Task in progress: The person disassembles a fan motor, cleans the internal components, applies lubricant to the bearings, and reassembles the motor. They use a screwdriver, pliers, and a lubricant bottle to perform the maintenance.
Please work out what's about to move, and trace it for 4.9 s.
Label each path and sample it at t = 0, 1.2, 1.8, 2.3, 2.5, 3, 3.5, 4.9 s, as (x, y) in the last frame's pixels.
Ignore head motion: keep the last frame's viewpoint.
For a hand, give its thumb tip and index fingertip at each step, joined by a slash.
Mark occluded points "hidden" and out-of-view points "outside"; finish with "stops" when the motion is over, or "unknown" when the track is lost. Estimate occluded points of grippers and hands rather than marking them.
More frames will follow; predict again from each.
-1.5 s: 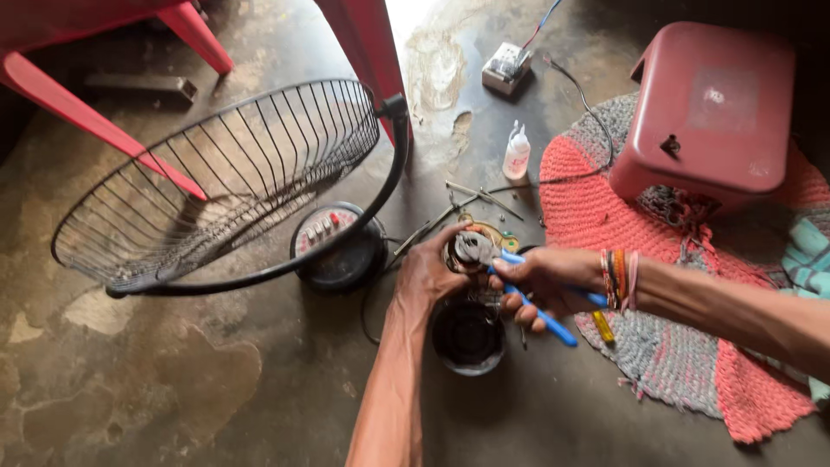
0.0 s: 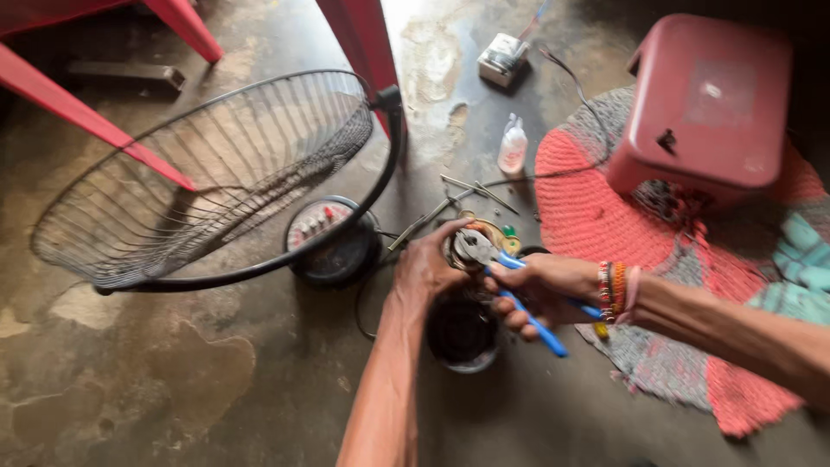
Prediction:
blue-handled pliers: (511, 275) (512, 283) (488, 305) (545, 285) (567, 245) (586, 260) stops
motor stator with copper windings: (473, 246) (471, 246) (465, 263) (463, 262) (467, 259) (476, 253) stops
black motor end cover: hidden hidden hidden (448, 268) (453, 265) (457, 251) (457, 253) (449, 257)
motor rotor with shaft: hidden hidden (467, 260) (472, 260) (477, 258) (497, 253) (502, 251) (487, 247)
left hand: (476, 277)/(472, 223) (484, 284)/(472, 230) (480, 287)/(462, 235) (481, 287)/(457, 236) (483, 278)/(464, 233) (481, 274)/(455, 213) (484, 280)/(451, 225) (471, 279)/(453, 237)
right hand: (495, 272)/(498, 293) (510, 280)/(505, 299) (509, 281)/(481, 307) (546, 284)/(544, 290) (576, 256)/(591, 253) (489, 262)/(505, 248) (511, 259)/(507, 241) (480, 291)/(490, 222)

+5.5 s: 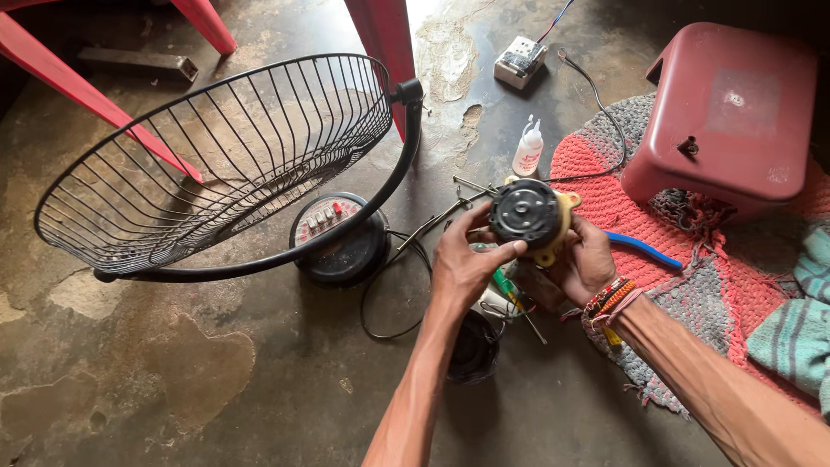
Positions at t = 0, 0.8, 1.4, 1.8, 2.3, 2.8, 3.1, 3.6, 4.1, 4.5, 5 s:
small plastic lubricant bottle: (528, 149) (528, 149) (528, 149) (524, 147) (546, 193) (551, 202) (548, 209) (548, 211) (571, 207) (577, 208) (553, 215)
motor stator with copper windings: (547, 226) (549, 230) (511, 218) (511, 224) (520, 229) (523, 232) (523, 235) (524, 234) (513, 226) (508, 217) (505, 226)
black motor end cover: (527, 214) (527, 218) (481, 219) (483, 218) (492, 219) (495, 218) (495, 219) (493, 219) (483, 220) (473, 220) (477, 226)
left hand: (527, 251)/(491, 202) (529, 256)/(493, 206) (519, 243)/(464, 203) (515, 251)/(460, 197) (522, 245)/(468, 196) (527, 245)/(470, 195) (526, 243)/(470, 194) (525, 243)/(469, 193) (517, 251)/(460, 197) (509, 240)/(462, 202) (482, 238)/(460, 215)
right hand: (567, 211)/(529, 215) (564, 211)/(529, 212) (549, 204)/(537, 227) (515, 161)/(530, 132) (557, 215)/(537, 175) (555, 219)/(535, 183) (553, 231)/(529, 190) (551, 228)/(534, 190) (562, 225)/(565, 192) (569, 229)/(573, 195) (541, 231)/(545, 207)

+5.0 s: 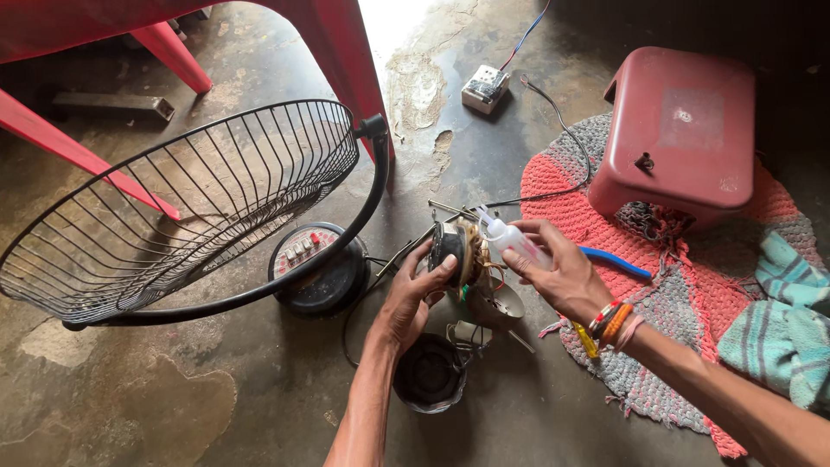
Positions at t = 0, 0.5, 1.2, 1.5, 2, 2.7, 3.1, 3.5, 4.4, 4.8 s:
small plastic lubricant bottle: (511, 241) (539, 248) (543, 241) (539, 236) (543, 232) (548, 243) (543, 229) (543, 241) (545, 254) (548, 251)
left hand: (449, 266)/(433, 243) (449, 276)/(434, 242) (445, 282)/(431, 242) (445, 283)/(433, 242) (447, 284)/(431, 246) (447, 287)/(436, 246) (447, 295)/(437, 245) stops
right hand: (506, 255)/(511, 231) (545, 270)/(538, 230) (540, 258)/(535, 225) (538, 251)/(531, 219) (540, 250)/(533, 216) (547, 262)/(538, 225) (544, 247)/(532, 212) (550, 252)/(534, 223) (551, 276)/(541, 236) (548, 271)/(541, 234)

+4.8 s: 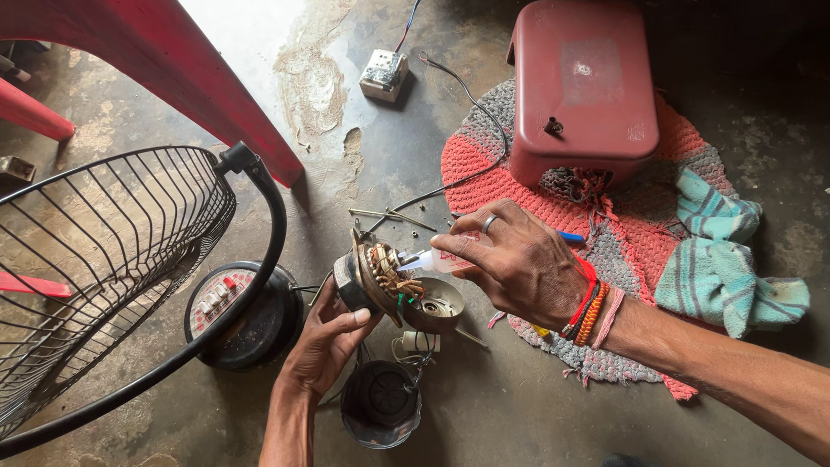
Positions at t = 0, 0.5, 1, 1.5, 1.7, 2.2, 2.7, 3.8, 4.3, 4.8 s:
blue-handled pliers: (571, 237) (571, 237) (571, 237) (571, 237) (571, 237) (571, 237) (571, 237) (571, 237) (505, 243) (467, 280)
small plastic lubricant bottle: (441, 261) (433, 252) (430, 249) (427, 239) (428, 236) (431, 247) (447, 271) (411, 165) stops
motor stator with copper windings: (380, 274) (376, 276) (379, 276) (385, 277) (386, 277) (381, 278) (381, 277) (376, 271) (388, 270) (394, 263)
black motor end cover: (351, 282) (347, 283) (349, 283) (354, 284) (355, 286) (352, 284) (350, 285) (348, 281) (358, 276) (365, 270)
motor rotor with shaft: hidden hidden hidden (411, 266) (414, 268) (411, 266) (408, 265) (402, 262) (411, 256) (416, 249)
left hand: (364, 318)/(358, 268) (362, 318)/(356, 268) (365, 320)/(358, 267) (367, 326)/(355, 261) (367, 328)/(354, 258) (367, 327)/(354, 259) (364, 325)/(356, 265) (356, 312)/(353, 263) (365, 303)/(361, 262) (373, 301)/(365, 260)
right hand: (454, 275)/(436, 240) (444, 267)/(427, 232) (439, 264)/(423, 228) (439, 250)/(421, 217) (442, 251)/(420, 216) (441, 257)/(425, 227) (466, 281)/(435, 254) (457, 217)/(476, 177) (518, 274)/(529, 234) (467, 293)/(458, 289)

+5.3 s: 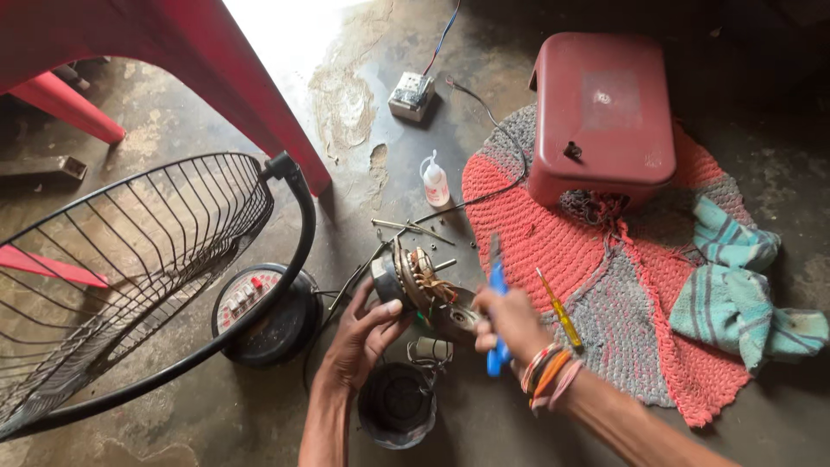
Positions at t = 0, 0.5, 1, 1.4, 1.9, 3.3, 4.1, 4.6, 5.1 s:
blue-handled pliers: (498, 296) (494, 300) (499, 269) stops
motor stator with copper windings: (416, 276) (417, 277) (423, 284) (429, 283) (433, 282) (440, 279) (444, 267) (417, 286) (412, 297)
black motor end cover: (388, 280) (389, 280) (396, 287) (396, 291) (392, 290) (372, 297) (361, 297) (340, 307) (406, 317)
motor rotor with shaft: (438, 267) (441, 269) (447, 279) (455, 279) hidden (404, 293) (385, 284) (363, 288) (432, 304)
left hand: (396, 309)/(392, 274) (394, 305)/(395, 275) (396, 309)/(393, 280) (393, 307)/(397, 281) (388, 304)/(397, 280) (351, 299)/(386, 292) (326, 300)/(379, 293) (308, 311)/(357, 293) (378, 328)/(425, 310)
right hand: (473, 302)/(469, 293) (476, 308)/(476, 305) (444, 317)/(452, 235) (430, 326)/(420, 254) (430, 324)/(424, 251) (430, 322)/(435, 248) (429, 303)/(450, 244) (404, 324)/(412, 243) (461, 300)/(451, 283)

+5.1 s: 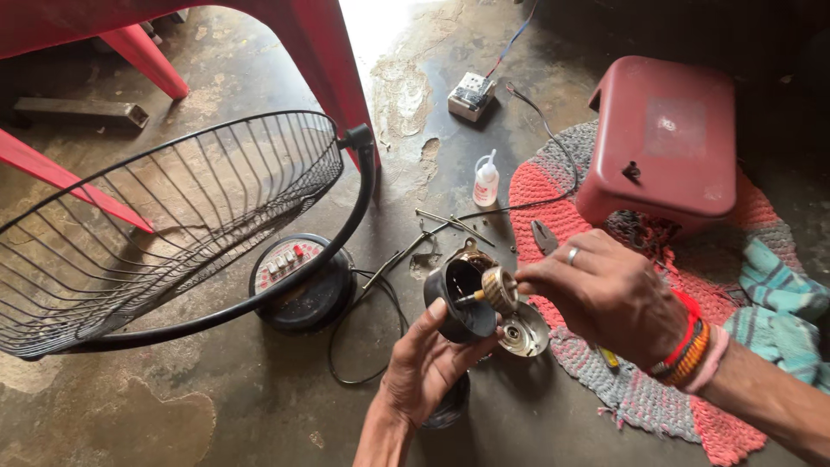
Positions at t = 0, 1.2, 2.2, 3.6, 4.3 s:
black motor end cover: (460, 301) (591, 394) (578, 407) (535, 344) (477, 293)
motor rotor with shaft: (499, 289) (626, 374) (613, 380) (567, 320) (508, 270)
left hand: (435, 306)/(477, 298) (552, 367)/(611, 365) (513, 385)/(593, 376) (475, 332)/(554, 321) (425, 277)/(497, 283)
right hand: (529, 290)/(522, 271) (668, 371)/(655, 352) (634, 369)/(632, 352) (600, 313)/(596, 294) (535, 257)/(534, 245)

